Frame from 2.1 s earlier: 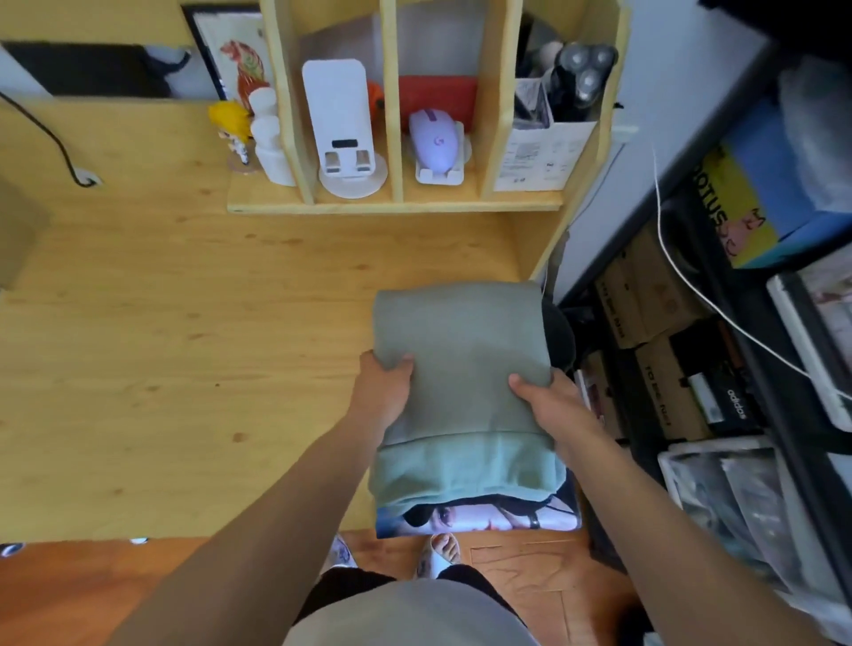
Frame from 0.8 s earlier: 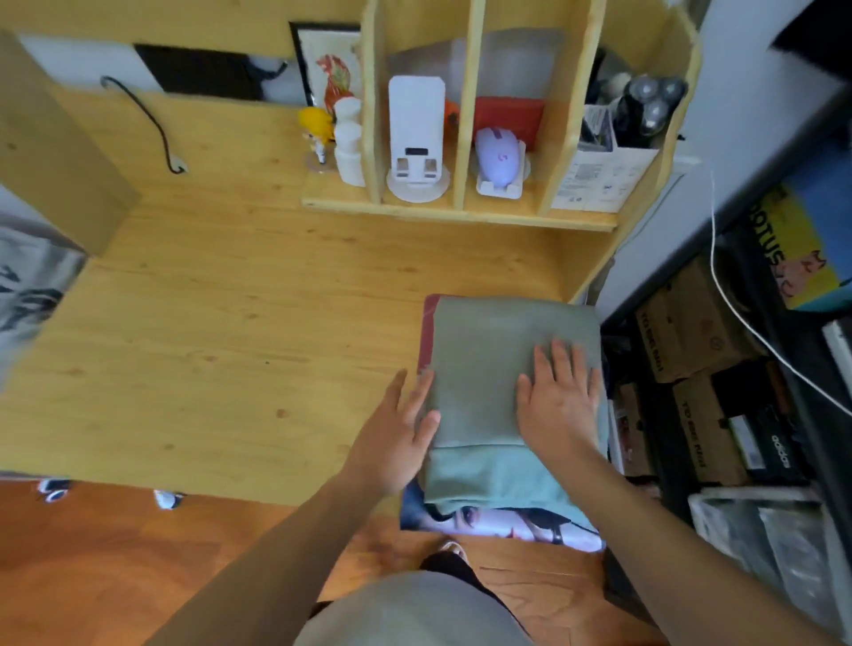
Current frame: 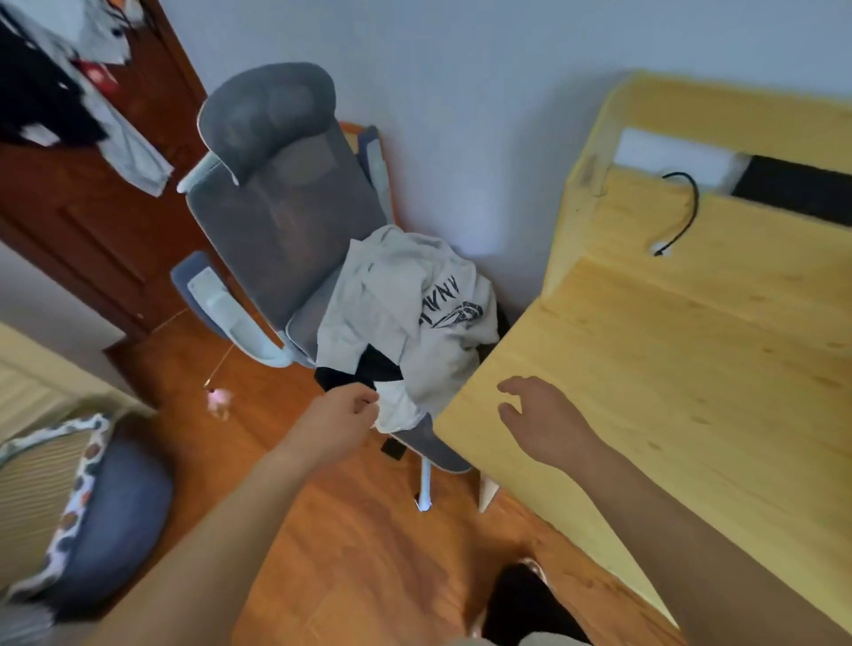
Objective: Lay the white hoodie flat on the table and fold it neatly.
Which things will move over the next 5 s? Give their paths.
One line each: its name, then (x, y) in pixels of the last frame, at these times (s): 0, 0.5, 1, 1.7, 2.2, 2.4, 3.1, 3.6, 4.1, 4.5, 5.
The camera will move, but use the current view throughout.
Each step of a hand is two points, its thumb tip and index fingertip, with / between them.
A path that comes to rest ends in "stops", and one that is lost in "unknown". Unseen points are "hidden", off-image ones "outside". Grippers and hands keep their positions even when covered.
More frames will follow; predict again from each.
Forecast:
white hoodie with black logo: (415, 309) (415, 309) (415, 309) (419, 274) (477, 231) (503, 177) outside (789, 396) (640, 511) (629, 502) (618, 528)
left hand: (371, 401)/(383, 395) (335, 320)/(343, 318) (313, 288)/(321, 289) (356, 274)/(363, 230) (390, 174)/(382, 164) outside unknown
right hand: (503, 402)/(498, 384) (417, 313)/(418, 308) (385, 284)/(388, 279) (390, 182)/(386, 159) outside outside unknown

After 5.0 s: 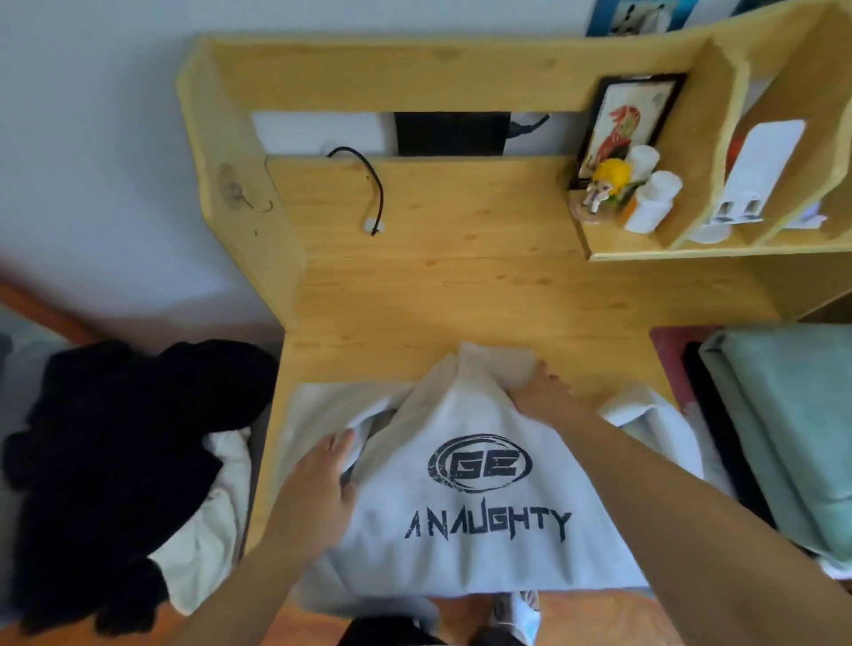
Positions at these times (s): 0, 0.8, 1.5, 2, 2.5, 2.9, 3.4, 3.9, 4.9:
white hoodie with black logo: (479, 493) (572, 496) (578, 601) (571, 531) (475, 455) (469, 410) (453, 381) (457, 394) (447, 399)
left hand: (346, 480)/(351, 432) (460, 333)/(454, 338) (420, 471)/(424, 411) (382, 343)/(359, 352) (386, 311)/(357, 321) (436, 353)/(427, 327) (419, 318)/(410, 288) (479, 348)/(472, 318) (460, 347)/(450, 318)
right hand: (503, 388)/(542, 367) (709, 147)/(721, 152) (720, 376)/(722, 380) (695, 203)/(681, 228) (539, 302)/(536, 295) (528, 279)/(528, 271) (523, 315)/(526, 298) (616, 367)/(613, 373) (657, 420)/(661, 409)

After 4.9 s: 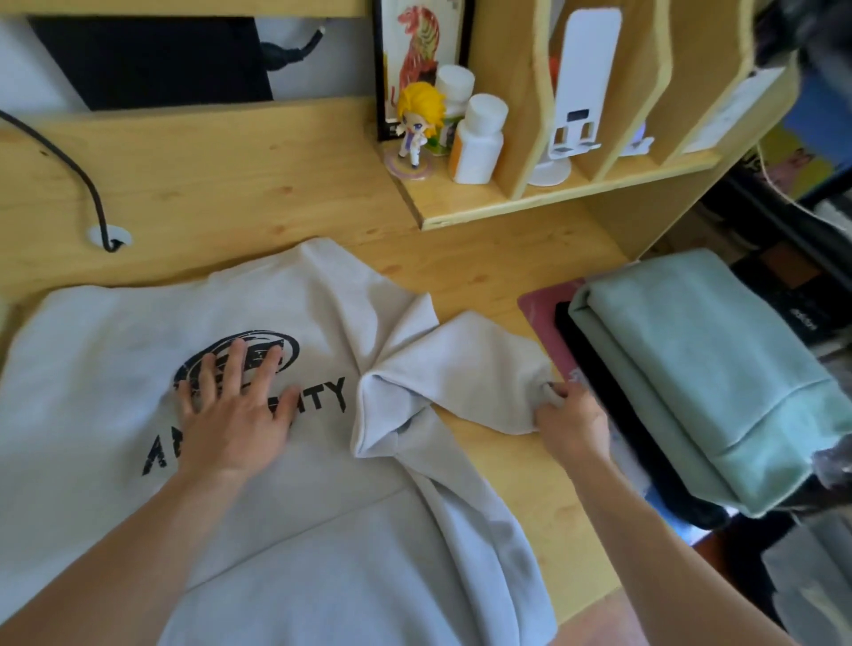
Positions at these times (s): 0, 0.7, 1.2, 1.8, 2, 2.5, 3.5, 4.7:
white hoodie with black logo: (286, 466) (298, 443) (306, 428) (294, 426) (301, 430) (270, 468) (300, 520) (277, 519)
left hand: (293, 384)/(273, 346) (432, 381)/(410, 348) (433, 381)/(412, 336) (436, 396)/(419, 355) (442, 393)/(425, 344) (345, 441)/(330, 402) (361, 460)/(343, 421) (346, 515)/(324, 464)
right hand: (549, 406)/(549, 390) (745, 332)/(790, 333) (763, 252)/(737, 227) (724, 269)/(743, 264) (674, 249)/(676, 232) (574, 547)/(585, 578) (544, 604)/(564, 620) (623, 642)/(628, 601)

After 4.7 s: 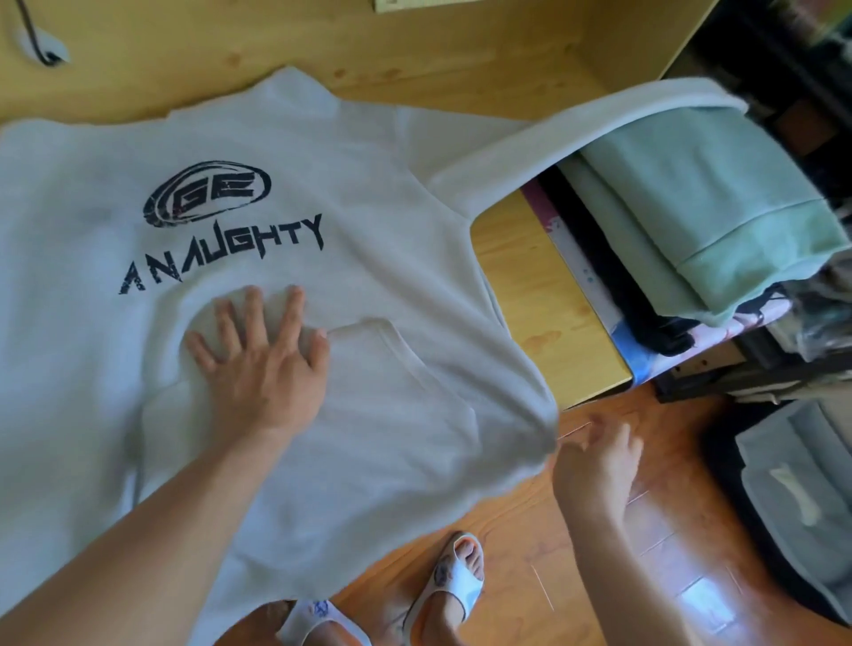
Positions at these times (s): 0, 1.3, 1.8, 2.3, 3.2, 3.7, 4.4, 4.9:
white hoodie with black logo: (246, 333) (253, 326) (202, 306) (215, 315) outside (153, 362) (281, 327) (315, 311)
left hand: (313, 331)/(293, 293) outside outside outside outside outside (80, 422)/(52, 396) (92, 381)/(69, 343)
right hand: (578, 445)/(586, 414) (177, 304)/(198, 250) (173, 294)/(199, 247) outside outside (24, 306)/(85, 257) (243, 220)/(265, 185) (303, 200)/(330, 165)

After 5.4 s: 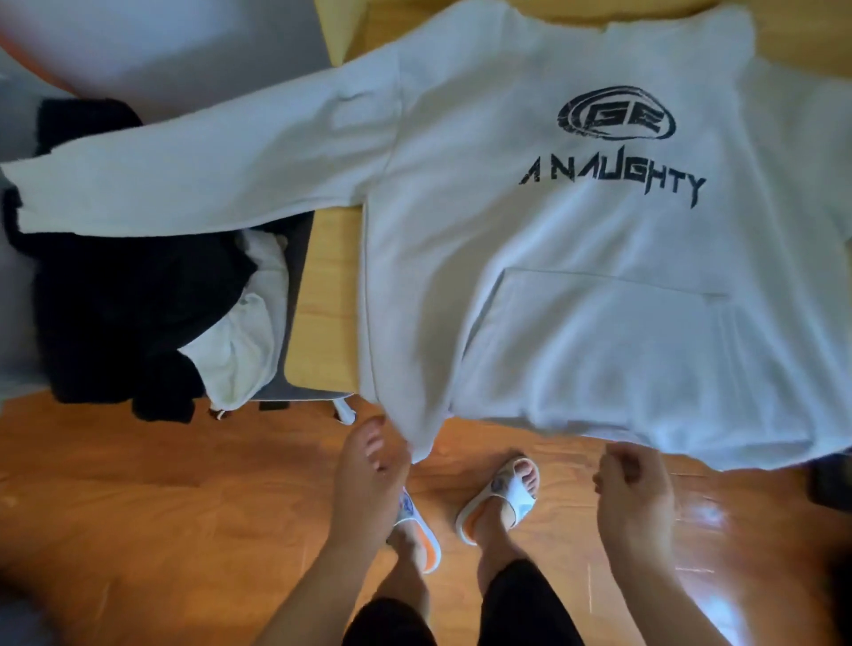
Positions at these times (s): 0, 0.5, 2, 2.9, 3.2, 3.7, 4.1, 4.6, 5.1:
white hoodie with black logo: (599, 240) (595, 274) (600, 256) (593, 172) (590, 221) (578, 256) (599, 199) (583, 230) (579, 243)
left hand: (410, 446)/(399, 425) (357, 441)/(371, 458) (421, 263)/(399, 244) (442, 63)/(454, 35) (525, 107)/(519, 97) (522, 113)/(507, 128) (506, 32)/(490, 8) (518, 96)/(498, 70) (500, 126)/(514, 128)
right hand: (608, 460)/(604, 448) (694, 488)/(703, 473) (734, 227)/(736, 218) (698, 73)/(679, 59) (700, 159)/(687, 174) (661, 93)/(669, 112) (718, 23)/outside (712, 78)/(721, 64) (668, 132)/(697, 92)

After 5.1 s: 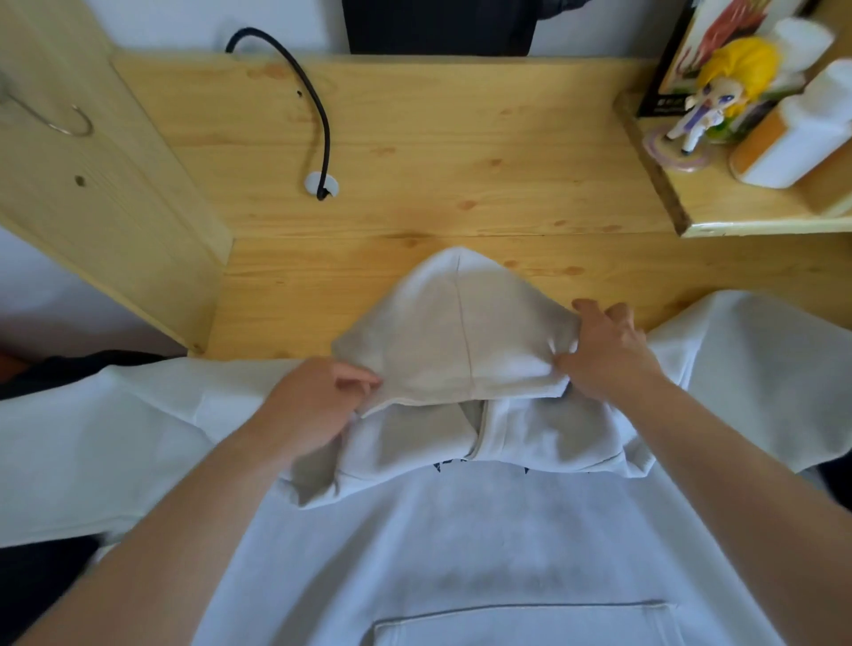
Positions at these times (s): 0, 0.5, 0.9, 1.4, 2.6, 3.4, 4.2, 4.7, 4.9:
white hoodie with black logo: (479, 499) (477, 495) (491, 471) (493, 446) (474, 512) (476, 538) (486, 526) (483, 516) (484, 505)
left hand: (366, 380)/(384, 376) (385, 340)/(361, 337) (341, 268)/(329, 253) (353, 152)/(334, 136) (202, 345)/(215, 318) (370, 464)/(373, 455) (454, 435)/(439, 384) (326, 359)/(302, 315) (324, 357)/(302, 315)
right hand: (553, 356)/(574, 308) (535, 331)/(556, 318) (561, 212)/(582, 198) (627, 121)/(601, 101) (657, 288)/(667, 275) (586, 468)/(584, 456) (505, 414)/(515, 362) (537, 340)/(564, 309) (496, 360)/(512, 321)

